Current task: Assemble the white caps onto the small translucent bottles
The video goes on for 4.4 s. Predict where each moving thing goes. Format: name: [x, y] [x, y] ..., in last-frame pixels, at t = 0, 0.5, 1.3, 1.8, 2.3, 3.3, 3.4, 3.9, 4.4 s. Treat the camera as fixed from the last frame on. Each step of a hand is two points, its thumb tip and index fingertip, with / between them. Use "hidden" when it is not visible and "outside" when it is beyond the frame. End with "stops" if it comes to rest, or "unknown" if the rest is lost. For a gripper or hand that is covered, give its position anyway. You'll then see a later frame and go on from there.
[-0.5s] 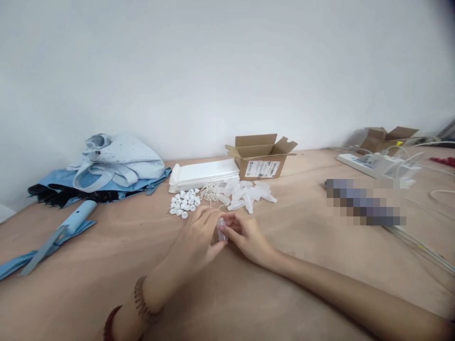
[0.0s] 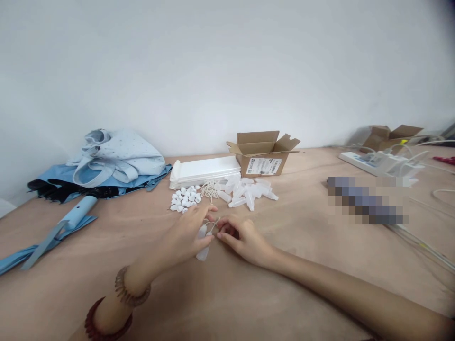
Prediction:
small translucent bottle with white nozzle: [203, 252] [196, 242] [202, 241] stops
small translucent bottle: [216, 237] [211, 248] [212, 239] stops
white nozzle cap with thin strap: [217, 225] [212, 233] [211, 225] stops
white nozzle cap with thin strap: hidden hidden hidden hidden hidden hidden hidden [205, 173] [209, 164]
left hand: [210, 235]/[217, 214] [190, 258]/[204, 229] [199, 261]/[201, 232] [201, 265]/[202, 230] unknown
right hand: [220, 234]/[215, 230] [202, 274]/[209, 235] [207, 260]/[210, 228] [207, 261]/[211, 226] [208, 263]/[212, 227] [239, 206]/[234, 205] [238, 206]/[233, 206] [238, 205]/[229, 199] [236, 207]/[229, 198]

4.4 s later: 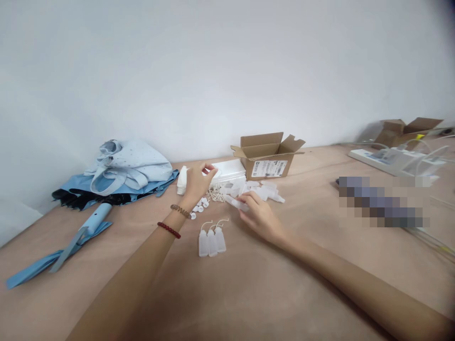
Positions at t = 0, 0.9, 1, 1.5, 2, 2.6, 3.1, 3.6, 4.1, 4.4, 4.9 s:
small translucent bottle: [237, 203] [238, 205] [238, 205] [238, 207] [233, 211] [235, 219] [230, 231] [228, 240] stops
white nozzle cap with thin strap: [214, 170] [229, 195] [230, 196] [232, 200] [230, 204] [233, 209] [226, 220] [224, 228] stops
left hand: [216, 171]/[215, 173] [234, 195]/[232, 195] [234, 195]/[231, 196] [235, 201]/[235, 202] [231, 215]/[231, 206] [237, 226]/[239, 209] [226, 240]/[227, 220] [222, 251]/[216, 223] [209, 266]/[209, 235] [207, 263]/[209, 235] [207, 263]/[209, 227]
right hand: [243, 210]/[235, 202] [240, 210]/[235, 204] [240, 210]/[235, 204] [239, 212]/[234, 201] [234, 215]/[230, 208] [235, 212]/[227, 211] [230, 224]/[228, 232] [239, 232]/[233, 233] [232, 259]/[223, 230] [229, 259]/[221, 229] [228, 263]/[223, 228]

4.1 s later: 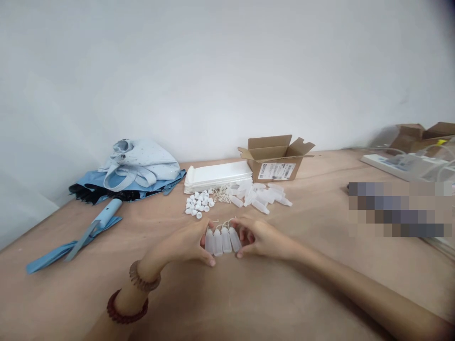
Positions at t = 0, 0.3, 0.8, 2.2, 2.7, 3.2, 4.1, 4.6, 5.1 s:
small translucent bottle: hidden hidden hidden hidden hidden hidden [245, 201] [241, 214] [241, 219]
white nozzle cap with thin strap: hidden hidden hidden hidden hidden [214, 205] [221, 207] [227, 211] [229, 215]
left hand: [214, 264]/[215, 233] [212, 261]/[215, 234] [212, 261]/[215, 226] [226, 198]/[228, 200] [228, 202]/[232, 204] [215, 205]/[217, 207] [222, 210]/[221, 212] [228, 214]/[228, 217] [227, 211]/[227, 219]
right hand: [238, 259]/[229, 229] [234, 259]/[227, 229] [233, 263]/[229, 228] [240, 191]/[235, 190] [239, 191]/[234, 189] [228, 193]/[226, 192] [255, 206]/[251, 200] [251, 224]/[249, 216] [251, 231]/[249, 223]

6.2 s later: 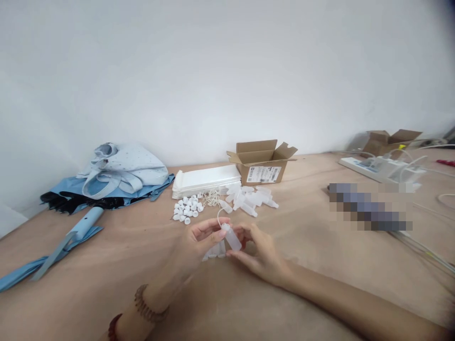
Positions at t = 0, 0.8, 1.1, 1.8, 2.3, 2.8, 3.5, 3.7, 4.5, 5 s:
small translucent bottle: [225, 206] [225, 206] [225, 206] [225, 206] [225, 206] [225, 206] [225, 206] [225, 206] [224, 202] [242, 207]
left hand: [225, 232]/[229, 221] [227, 235]/[234, 229] [225, 234]/[228, 219] [233, 245]/[233, 224] [236, 259]/[230, 229] [228, 262]/[226, 230] [231, 259]/[226, 227] [221, 228]/[218, 215] [217, 188]/[218, 190] [217, 187]/[217, 187]
right hand: [231, 254]/[232, 233] [234, 248]/[228, 224] [234, 240]/[228, 221] [227, 239]/[223, 231] [231, 242]/[224, 235] [231, 254]/[228, 229] [233, 251]/[227, 229] [235, 225]/[231, 216] [224, 204]/[224, 202] [241, 212]/[240, 207]

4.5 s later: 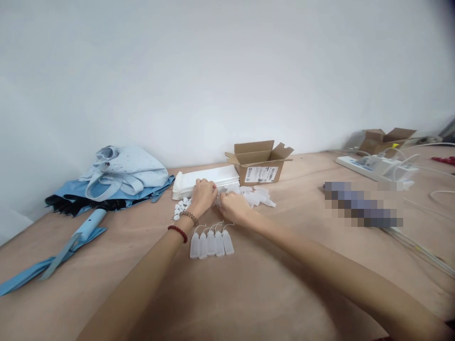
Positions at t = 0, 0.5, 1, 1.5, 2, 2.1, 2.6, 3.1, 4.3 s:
small translucent bottle: [223, 203] [240, 207] [229, 223] [233, 228] [235, 230] [234, 231] [236, 232] [237, 235] [234, 238]
white nozzle cap with thin strap: hidden [213, 187] [221, 219] [225, 221] [228, 223] [229, 222] [234, 219] [233, 223] [231, 227]
left hand: [216, 189]/[217, 190] [216, 188]/[216, 188] [219, 221]/[224, 221] [225, 225]/[226, 223] [228, 226]/[228, 227] [228, 228]/[227, 224] [238, 241]/[235, 218] [234, 243]/[231, 226] [237, 249]/[226, 223]
right hand: [223, 205]/[223, 202] [239, 212]/[238, 207] [232, 228]/[225, 220] [235, 232]/[224, 222] [233, 234]/[226, 227] [232, 230]/[226, 225] [237, 224]/[229, 222] [233, 228]/[231, 227] [237, 230]/[234, 224]

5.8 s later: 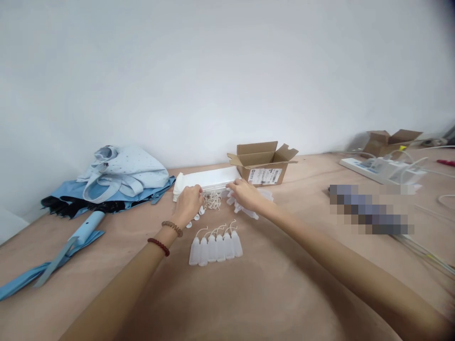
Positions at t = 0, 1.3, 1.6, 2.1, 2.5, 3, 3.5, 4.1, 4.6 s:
small translucent bottle: hidden [230, 223] [230, 225] [235, 225] [239, 222] [243, 225] [242, 232] [245, 241] [245, 243]
white nozzle cap with thin strap: hidden [220, 223] [222, 223] [228, 220] [233, 218] [240, 215] [240, 221] hidden hidden
left hand: [199, 196]/[202, 194] [223, 224]/[222, 219] [222, 223]/[223, 221] [229, 223]/[230, 220] [237, 220]/[235, 220] [240, 232]/[246, 218] [246, 242]/[246, 221] [250, 254]/[249, 236] [250, 258]/[244, 229]
right hand: [233, 193]/[229, 189] [238, 232]/[225, 220] [236, 234]/[225, 224] [237, 232]/[228, 216] [239, 227]/[234, 219] [243, 223]/[239, 218] [242, 226]/[237, 222] [245, 234]/[245, 242] [247, 233]/[248, 240]

